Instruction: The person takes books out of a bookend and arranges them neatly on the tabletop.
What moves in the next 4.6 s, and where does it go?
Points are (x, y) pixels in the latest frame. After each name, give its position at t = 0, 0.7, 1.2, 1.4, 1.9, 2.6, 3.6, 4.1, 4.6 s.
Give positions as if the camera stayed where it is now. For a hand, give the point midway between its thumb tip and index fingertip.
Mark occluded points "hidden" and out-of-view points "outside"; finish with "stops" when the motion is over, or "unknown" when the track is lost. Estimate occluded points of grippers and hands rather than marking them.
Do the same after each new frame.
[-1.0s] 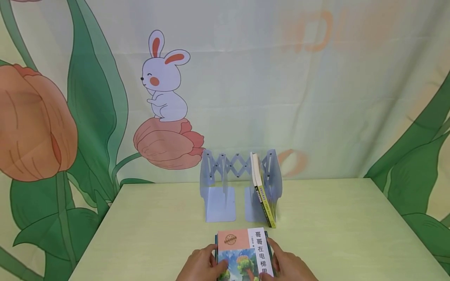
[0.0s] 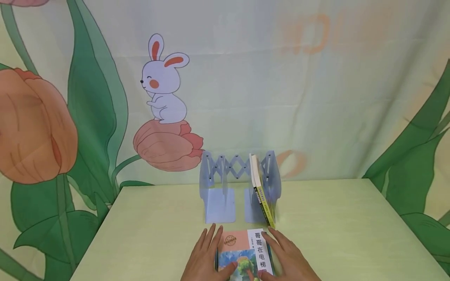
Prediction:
left hand: (225, 231) (229, 209) (234, 196) (235, 193) (238, 187) (243, 183) (249, 183) (249, 180) (250, 179)
right hand: (251, 237) (255, 229) (255, 225) stops

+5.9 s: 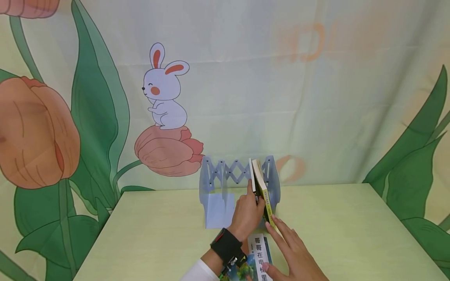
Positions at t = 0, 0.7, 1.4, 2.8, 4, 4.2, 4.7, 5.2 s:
dark Sherlock Holmes book: (255, 193) (254, 191) (253, 187) (250, 176) (247, 168) (246, 167) (245, 164) (242, 160)
left hand: (248, 182) (247, 180) (246, 176) (243, 167) (239, 159) (237, 158) (234, 156) (230, 153)

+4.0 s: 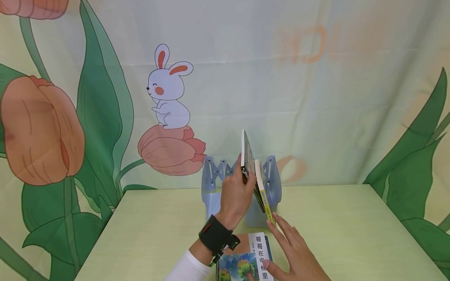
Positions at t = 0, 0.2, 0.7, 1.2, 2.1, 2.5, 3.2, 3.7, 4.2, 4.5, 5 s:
dark Sherlock Holmes book: (249, 167) (248, 166) (247, 163) (244, 159) (240, 153) (238, 150) (240, 146) (237, 149) (233, 154) (234, 161) (233, 170)
left hand: (241, 159) (239, 158) (237, 155) (233, 152) (226, 151) (223, 153) (222, 154) (217, 155) (209, 159) (207, 162) (207, 167)

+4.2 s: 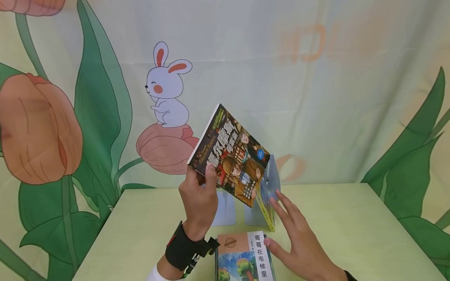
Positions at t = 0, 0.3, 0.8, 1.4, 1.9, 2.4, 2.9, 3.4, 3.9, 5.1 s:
dark Sherlock Holmes book: (231, 155) (231, 163) (230, 172) (235, 188) (236, 201) (240, 213) (240, 220) (240, 226) stops
left hand: (206, 160) (204, 163) (203, 168) (206, 179) (206, 187) (209, 193) (207, 196) (208, 199) stops
right hand: (258, 210) (261, 205) (263, 200) (264, 198) (263, 197) (262, 197) (260, 198) (259, 200) (260, 201) (264, 203)

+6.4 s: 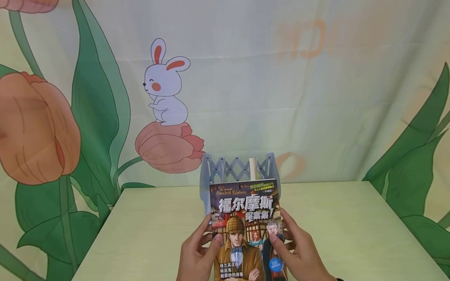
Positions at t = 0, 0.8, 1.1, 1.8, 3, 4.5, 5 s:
dark Sherlock Holmes book: (247, 236) (246, 242) (245, 247) (244, 253) (244, 260) (245, 265) (244, 265)
left hand: (213, 214) (213, 219) (213, 223) (213, 232) (216, 245) (216, 251) (213, 248)
right hand: (264, 210) (261, 218) (260, 222) (259, 233) (258, 244) (258, 252) (259, 249)

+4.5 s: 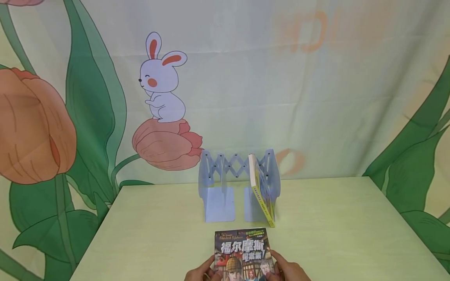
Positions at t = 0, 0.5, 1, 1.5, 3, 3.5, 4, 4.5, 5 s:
left hand: (216, 248) (212, 245) (211, 235) (224, 234) (241, 196) (241, 189) (244, 183) (247, 178) (248, 176)
right hand: (257, 249) (258, 246) (258, 232) (256, 234) (261, 230) stops

